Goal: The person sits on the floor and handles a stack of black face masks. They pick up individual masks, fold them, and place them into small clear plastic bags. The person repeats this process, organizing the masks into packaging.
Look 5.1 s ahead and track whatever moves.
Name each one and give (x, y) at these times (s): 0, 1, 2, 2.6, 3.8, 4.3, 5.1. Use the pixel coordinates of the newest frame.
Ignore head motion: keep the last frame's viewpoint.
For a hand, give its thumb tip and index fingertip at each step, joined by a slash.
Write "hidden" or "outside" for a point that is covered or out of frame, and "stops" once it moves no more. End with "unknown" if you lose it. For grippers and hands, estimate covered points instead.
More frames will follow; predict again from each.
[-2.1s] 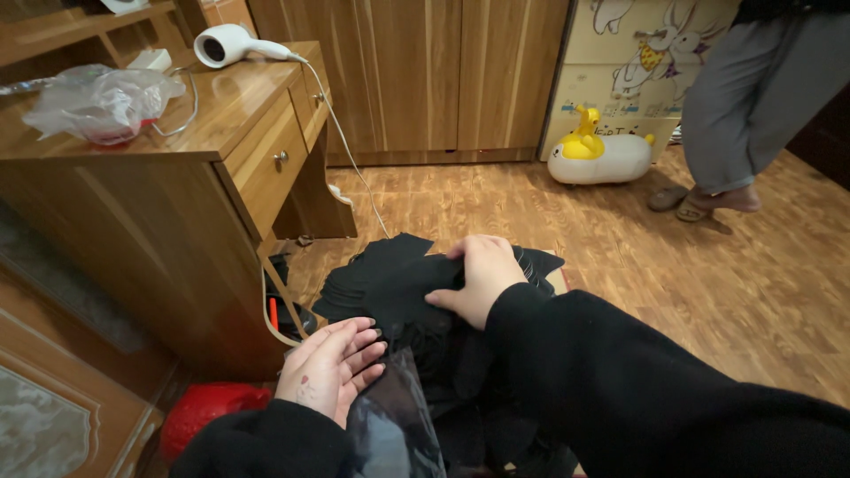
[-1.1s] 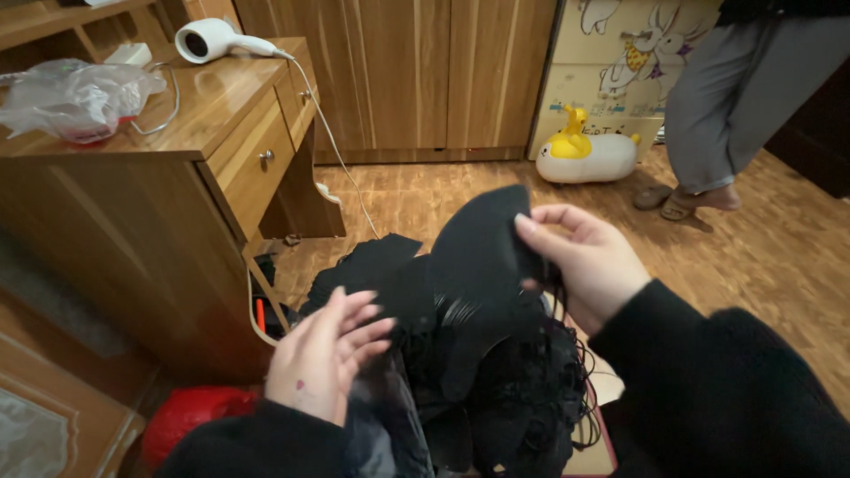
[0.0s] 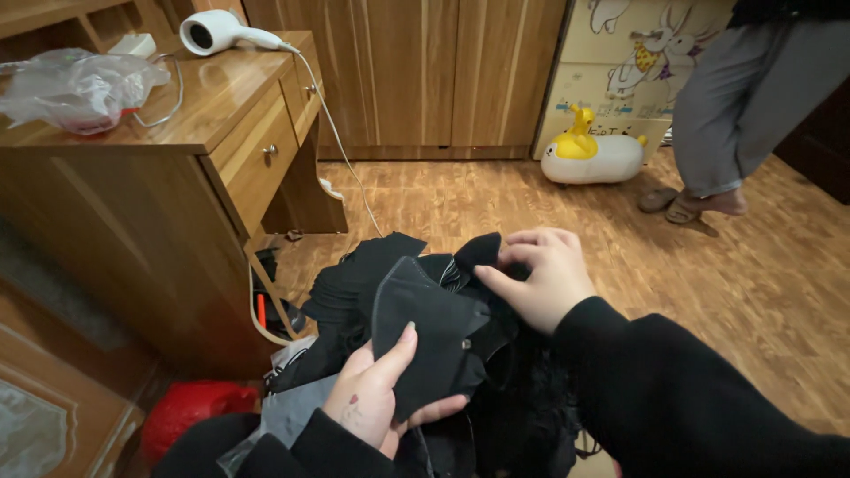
stack of black face masks: (425, 335) (422, 327) (457, 344) (415, 322) (457, 344) stops
black face mask: (478, 263) (483, 324) (457, 344) (415, 322) (457, 344) (452, 339) hidden
black face mask: hidden hidden hidden hidden (497, 267) (527, 234) (466, 337)
left hand: (415, 321)/(427, 319) (392, 294)/(460, 307) (450, 324)/(468, 318) (401, 309)/(421, 306) (440, 330)/(460, 331) (431, 324)/(451, 332) (424, 310)/(469, 310)
right hand: (482, 272)/(501, 271) (505, 288)/(489, 263) (470, 302)/(464, 283) (493, 307)/(504, 321) (515, 263)/(525, 277) (573, 210)/(558, 203) (477, 293)/(470, 278)

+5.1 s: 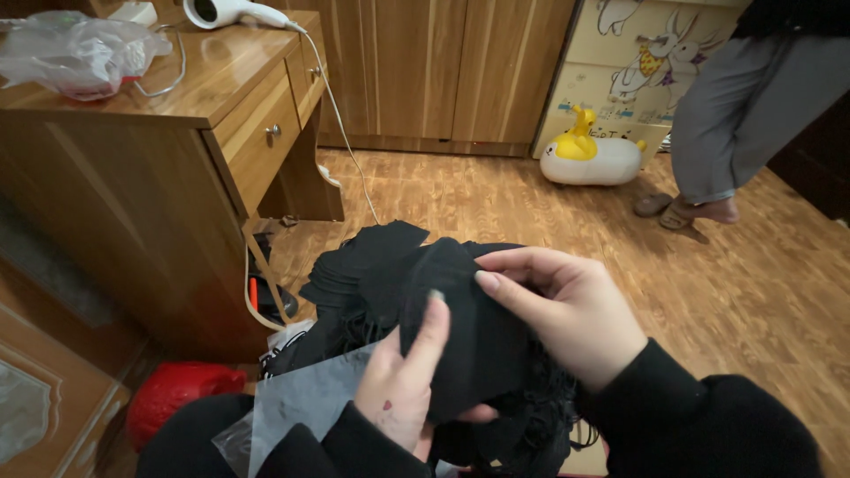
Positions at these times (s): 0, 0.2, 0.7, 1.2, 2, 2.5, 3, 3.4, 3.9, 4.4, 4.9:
stack of black face masks: (458, 332) (458, 332) (465, 330) (467, 338) (448, 325) (452, 327) (449, 327) (442, 325) (441, 328) (423, 316) (457, 336)
black face mask: (471, 325) (462, 330) (465, 330) (467, 338) (448, 325) (452, 327) (449, 327) (442, 325) (441, 328) hidden hidden
black face mask: hidden hidden hidden hidden (506, 269) (506, 269) (506, 269) (503, 271) (543, 246) (472, 330) (460, 335)
left hand: (432, 296)/(474, 299) (454, 310)/(469, 304) (479, 323)/(488, 324) (468, 318)/(483, 337) (420, 302)/(450, 313) (425, 304)/(454, 316) (425, 305)/(456, 315) (421, 302)/(449, 310) (418, 302)/(451, 307) (402, 286)/(473, 303) (453, 305)/(475, 318)
right hand: (484, 282)/(477, 267) (481, 286)/(476, 271) (474, 293)/(468, 245) (462, 310)/(449, 262) (562, 250)/(556, 268) (539, 265)/(549, 255) (540, 248)/(541, 243) (504, 272)/(512, 258) (581, 234)/(576, 246) (486, 286)/(476, 265) (467, 293)/(474, 285)

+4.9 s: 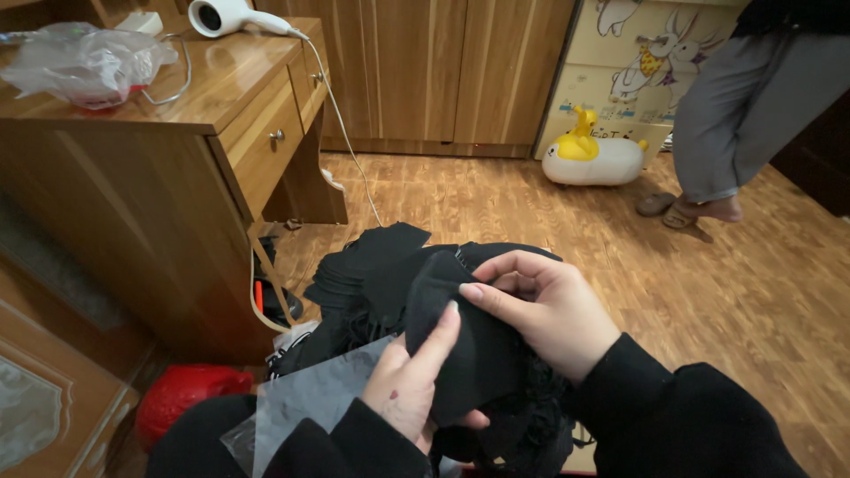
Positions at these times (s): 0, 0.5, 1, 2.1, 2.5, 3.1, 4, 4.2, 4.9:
stack of black face masks: (458, 335) (462, 333) (469, 329) (424, 306) (424, 309) (435, 311) (492, 309) (496, 310) (495, 315)
black face mask: (462, 335) (462, 332) (469, 328) (424, 306) (424, 309) (435, 311) hidden hidden hidden
black face mask: hidden hidden hidden (506, 277) (506, 277) (548, 231) (502, 309) stops
left hand: (454, 304)/(476, 318) (458, 310)/(470, 311) (465, 308)/(483, 310) (400, 281)/(432, 298) (401, 286)/(430, 297) (415, 286)/(445, 301) (496, 327)/(483, 314) (505, 334)/(489, 309) (501, 336)/(492, 302)
right hand: (468, 293)/(475, 285) (471, 279)/(467, 259) (470, 281)/(454, 235) (514, 275)/(536, 259) (510, 287)/(523, 273) (593, 208)/(583, 213) (508, 277)/(505, 271) (516, 274)/(511, 272) (489, 300)/(493, 247)

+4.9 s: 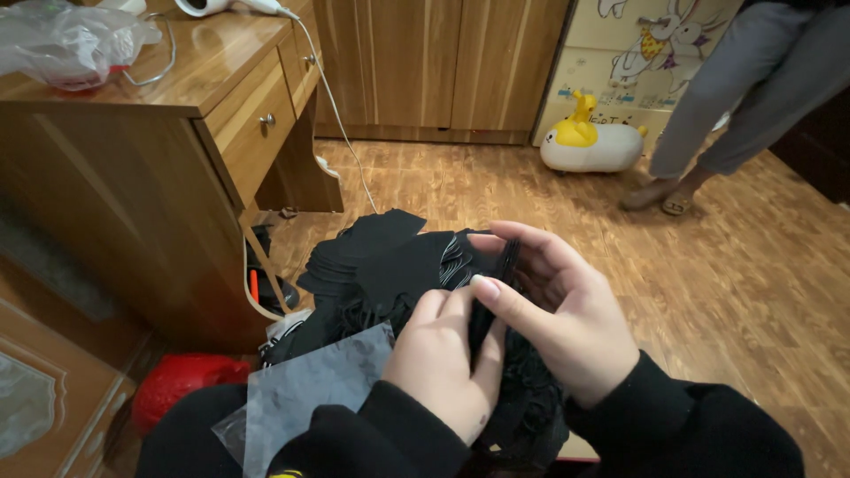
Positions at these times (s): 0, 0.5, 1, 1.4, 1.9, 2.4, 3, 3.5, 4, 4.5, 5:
stack of black face masks: (491, 303) (480, 303) (448, 294) (420, 285) (410, 291) (413, 294) (415, 295) (405, 286) (452, 301) (459, 308) (449, 311)
black face mask: (495, 303) (484, 303) (448, 294) (420, 285) (410, 291) (413, 294) (415, 295) hidden hidden hidden hidden
black face mask: hidden hidden hidden hidden (501, 269) (498, 261) (497, 217) (449, 293) (452, 301) (459, 308) (449, 311)
left hand: (497, 324)/(488, 289) (495, 313)/(490, 295) (438, 271)/(452, 300) (408, 260)/(435, 292) (397, 264)/(425, 280) (403, 269)/(430, 281) (391, 253)/(435, 289) (375, 252)/(463, 277) (463, 287)/(469, 311) (485, 303)/(483, 322) (442, 272)/(466, 310)
right hand: (485, 288)/(490, 233) (486, 285)/(483, 236) (506, 274)/(505, 266) (526, 250)/(520, 249) (509, 269)/(522, 244) (503, 255)/(514, 259) (541, 192)/(523, 184) (457, 240)/(458, 243) (460, 248)/(470, 248) (448, 255)/(431, 229) (457, 286)/(449, 221)

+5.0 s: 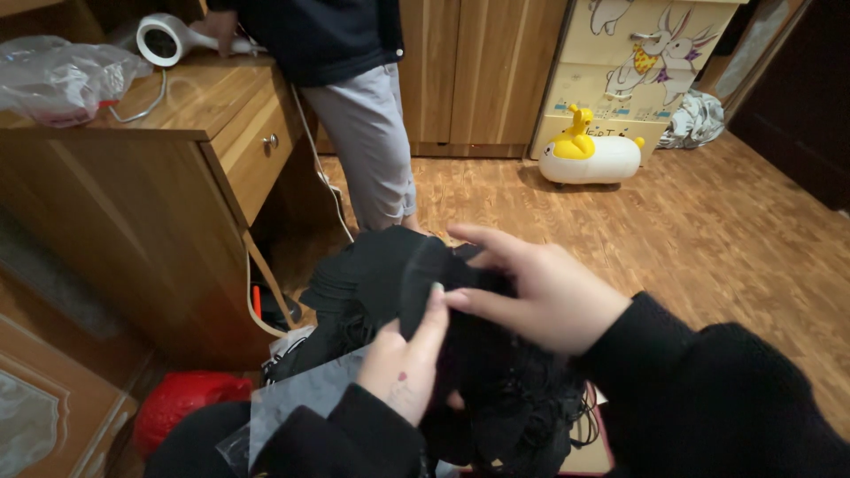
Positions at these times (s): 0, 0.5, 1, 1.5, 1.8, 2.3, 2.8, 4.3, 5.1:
stack of black face masks: (449, 325) (408, 306) (422, 313) (427, 316) (431, 318) (420, 304) (464, 330) (496, 307) (495, 311)
black face mask: (449, 325) (408, 306) (422, 313) (427, 316) (431, 318) hidden hidden hidden hidden
black face mask: hidden (500, 289) (504, 283) (511, 281) (545, 244) (468, 315) (464, 330) (501, 307) (501, 311)
left hand: (442, 287)/(466, 324) (387, 274)/(426, 311) (398, 281)/(433, 323) (406, 283)/(437, 310) (414, 286)/(441, 311) (395, 273)/(468, 300) (479, 314)/(480, 328) (507, 330)/(503, 317) (502, 333)/(495, 314)
right hand: (457, 301)/(448, 237) (506, 275)/(506, 268) (500, 289)/(519, 259) (525, 259)/(539, 268) (594, 210)/(586, 215) (485, 268)/(479, 261) (474, 279)/(468, 270) (489, 302)/(474, 246) (493, 302)/(474, 244)

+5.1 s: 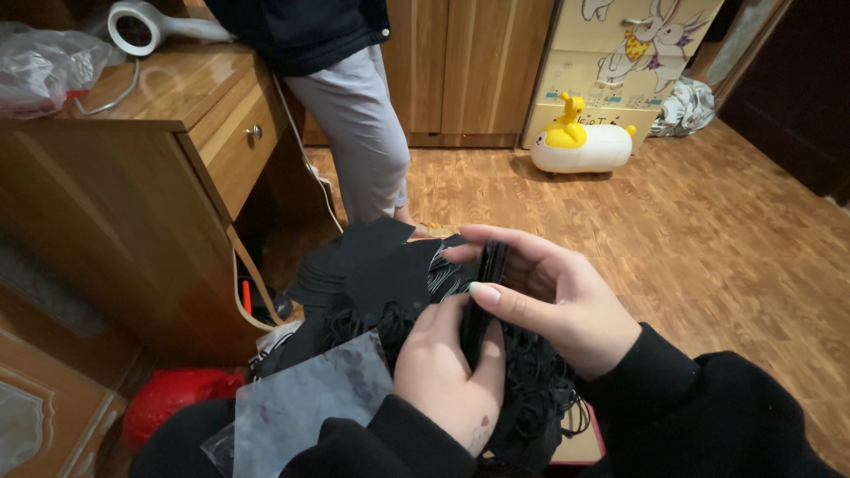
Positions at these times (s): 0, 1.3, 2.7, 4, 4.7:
stack of black face masks: (483, 303) (448, 318) (454, 323) (468, 291) (436, 306)
black face mask: (489, 303) (448, 318) hidden hidden hidden
black face mask: hidden (502, 269) (467, 316) (474, 291) (436, 306)
left hand: (490, 325)/(484, 305) (421, 286)/(459, 311) (415, 274)/(481, 301) (487, 291)/(499, 313) (435, 282)/(461, 314)
right hand: (480, 294)/(461, 235) (506, 282)/(521, 272) (466, 264)/(454, 252) (442, 295)/(436, 205) (501, 284)/(487, 249)

